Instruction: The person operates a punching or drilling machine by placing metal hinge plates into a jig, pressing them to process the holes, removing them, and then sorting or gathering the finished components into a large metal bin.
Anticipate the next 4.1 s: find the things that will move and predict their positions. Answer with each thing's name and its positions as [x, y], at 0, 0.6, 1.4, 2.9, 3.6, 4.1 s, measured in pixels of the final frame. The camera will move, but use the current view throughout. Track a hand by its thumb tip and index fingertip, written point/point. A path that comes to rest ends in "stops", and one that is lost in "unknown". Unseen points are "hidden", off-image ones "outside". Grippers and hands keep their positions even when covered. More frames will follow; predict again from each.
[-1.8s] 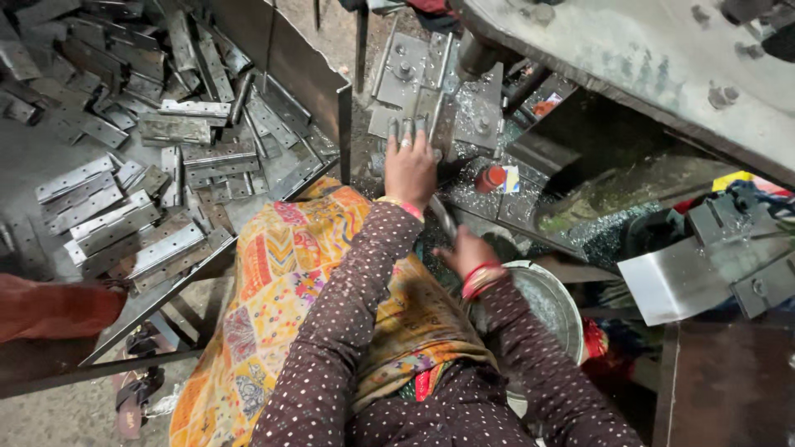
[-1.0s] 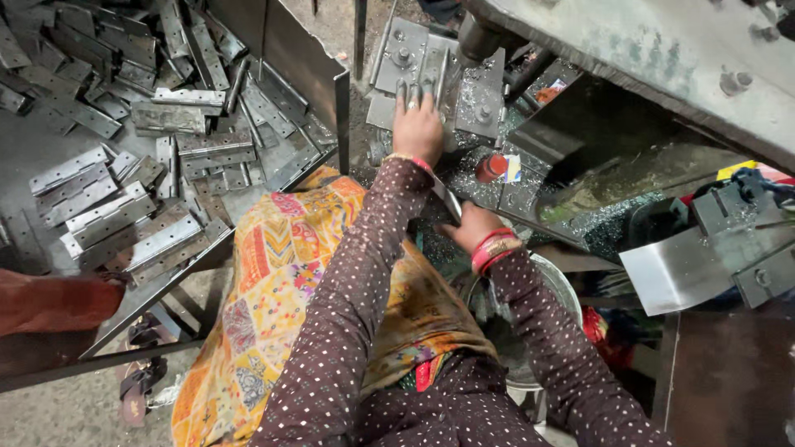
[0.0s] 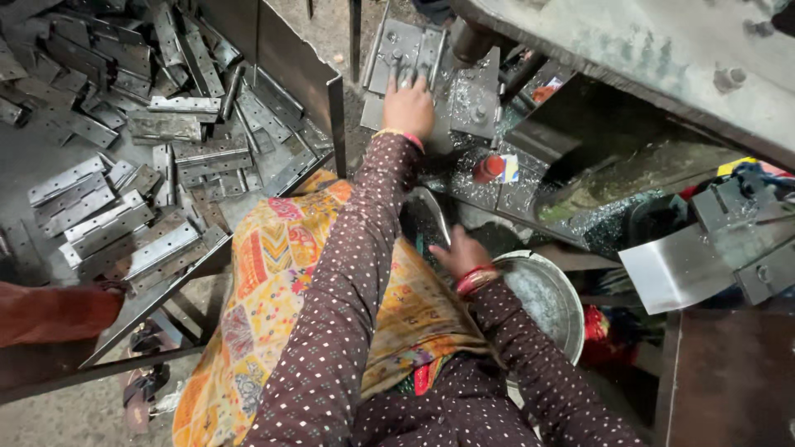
metal lever handle: [440, 221] [446, 211] [448, 205] [435, 222] [434, 227] [480, 199]
steel hinge: [426, 57] [427, 141] [422, 117] [424, 68] [429, 51] [427, 76]
left hand: [425, 101]/[423, 98] [428, 166]/[431, 151] [430, 155]/[424, 125] [428, 115]/[426, 108] [425, 102]/[424, 100] [416, 219]/[419, 200]
right hand: [433, 243]/[456, 229] [452, 200]/[489, 178] [437, 225]/[460, 209] [429, 243]/[451, 233] [424, 251]/[442, 247] [410, 230]/[429, 223]

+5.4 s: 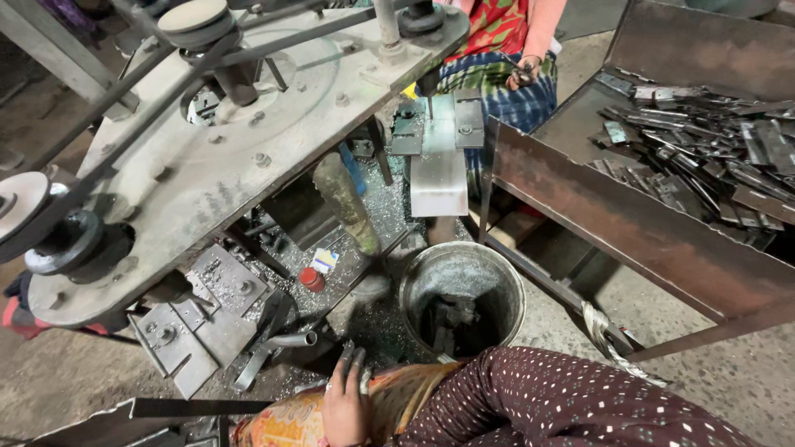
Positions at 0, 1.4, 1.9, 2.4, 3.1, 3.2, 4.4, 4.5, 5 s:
metal lever handle: [288, 340] [288, 340] [288, 340] [288, 340] [288, 340] [288, 340] [349, 337] [344, 335] [364, 344]
steel hinge: outside outside outside outside [229, 379] [240, 380] [240, 348] [243, 347] [245, 343]
left hand: [361, 385]/[358, 355] [355, 379]/[342, 358] outside outside [268, 368]/[253, 362] [276, 358]/[268, 356] [270, 339]/[262, 334] [272, 338]/[263, 332] [284, 342]/[273, 336]
right hand: [356, 374]/[362, 353] outside outside outside outside outside [371, 355]/[374, 329] [367, 349]/[372, 325] [384, 358]/[388, 336]

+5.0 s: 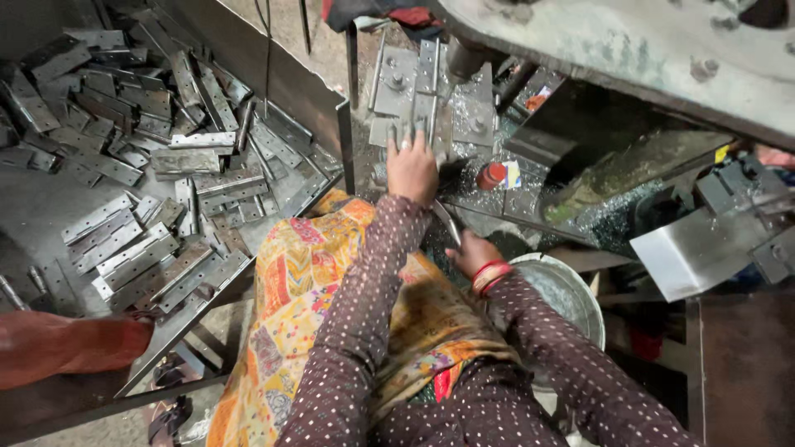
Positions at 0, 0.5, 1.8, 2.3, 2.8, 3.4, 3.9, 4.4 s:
metal lever handle: [448, 223] [447, 235] [450, 231] [457, 217] [454, 218] [447, 204] [444, 225] [443, 232]
steel hinge: [421, 120] [422, 109] [429, 75] [424, 145] [435, 118] [421, 120] stops
left hand: [427, 155]/[423, 141] [430, 139]/[424, 131] [426, 119]/[424, 114] [431, 183]/[426, 165] [437, 135]/[440, 127] [423, 152]/[420, 133] [424, 154]/[420, 137] [423, 158]/[420, 143]
right hand: [448, 248]/[466, 239] [445, 256]/[462, 249] [448, 257]/[464, 248] [465, 206]/[492, 189] [463, 206]/[488, 189] [457, 213]/[477, 198] [442, 256]/[460, 240] [441, 259]/[459, 249]

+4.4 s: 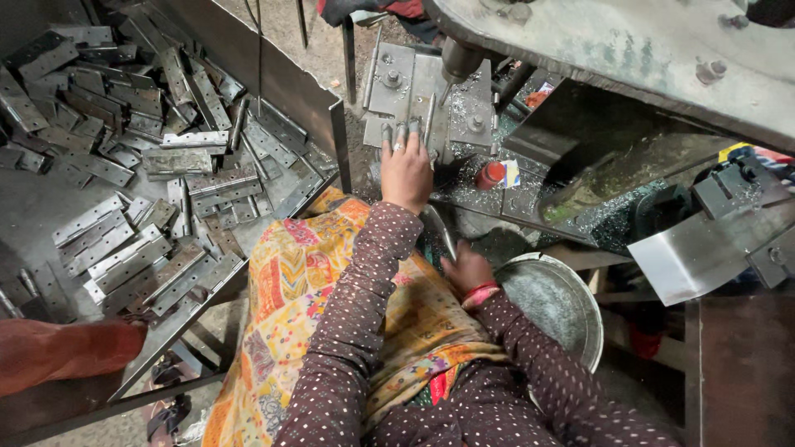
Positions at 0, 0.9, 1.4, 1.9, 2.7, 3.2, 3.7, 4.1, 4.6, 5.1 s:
metal lever handle: [442, 232] [449, 223] [448, 232] [445, 238] [450, 235] [461, 242] [450, 234] [448, 230] [445, 246] [453, 224]
steel hinge: [421, 120] [424, 109] [423, 90] [425, 77] [430, 87] stops
steel hinge: [178, 282] [178, 282] [178, 282] [178, 282] [178, 282] [178, 273] [363, 131] [397, 153] [423, 136] [420, 129]
left hand: [422, 159]/[419, 143] [427, 150]/[424, 143] [426, 136]/[424, 126] [430, 121]/[427, 116] [186, 275]/[184, 258] [181, 271]/[181, 256] [352, 143]/[359, 114] [415, 188]/[398, 159] [425, 162]/[419, 142] [427, 163]/[420, 140]
right hand: [441, 260]/[459, 250] [444, 250]/[468, 236] [442, 254]/[461, 245] [441, 257]/[458, 250] [442, 259]/[467, 254] [450, 261]/[473, 250] [444, 260]/[469, 252] [442, 262]/[468, 250] [442, 268]/[464, 260] [448, 251]/[474, 241]

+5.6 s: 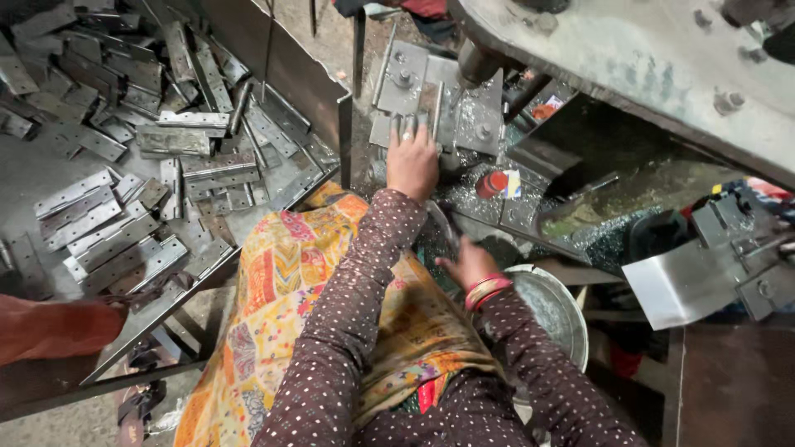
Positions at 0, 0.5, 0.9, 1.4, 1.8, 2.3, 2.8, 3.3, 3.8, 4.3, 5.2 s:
steel hinge: [427, 107] [429, 92] [436, 76] [423, 121] [431, 158] [425, 135] [426, 128] [430, 122] [426, 108] [430, 87] [433, 90]
left hand: [430, 148]/[427, 137] [435, 139]/[431, 133] [435, 116]/[430, 116] [426, 166]/[423, 164] [431, 180]/[432, 167] [418, 152]/[410, 126] [431, 159]/[426, 138] [430, 156]/[427, 138] [427, 154]/[423, 141] [430, 137]/[428, 125] [388, 163]/[389, 148]
right hand: [438, 259]/[463, 248] [435, 264]/[453, 253] [438, 258]/[461, 253] [444, 237]/[464, 223] [458, 222]/[483, 208] [454, 225]/[476, 212] [445, 238]/[466, 227] [440, 257]/[465, 241] [432, 263]/[454, 250] [432, 263]/[453, 250] [447, 265]/[470, 257]

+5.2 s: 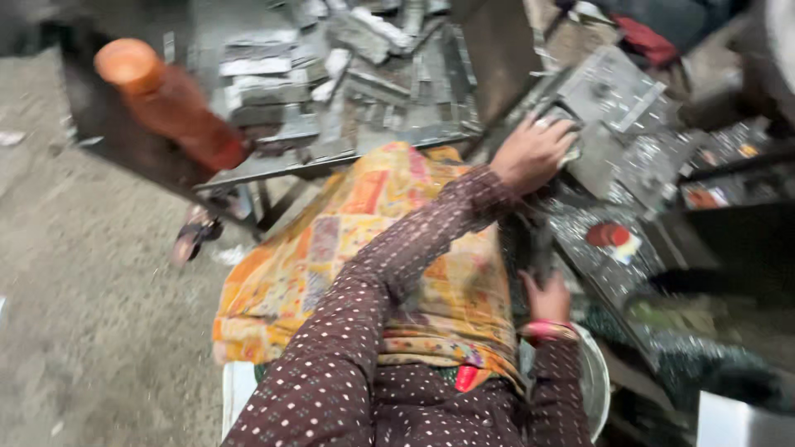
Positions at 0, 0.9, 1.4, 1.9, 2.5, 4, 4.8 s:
metal lever handle: [542, 248] [545, 257] [541, 255] [538, 251] [548, 252] [548, 245] [529, 258]
steel hinge: [265, 92] [263, 82] [332, 62] [612, 125] [612, 172] [636, 126] [645, 99]
left hand: [551, 148]/[561, 135] [291, 89]/[290, 85] [330, 81]/[330, 61] [588, 144]/[605, 110] [575, 207]/[583, 182] [598, 165]/[595, 158] [606, 141]/[602, 135]

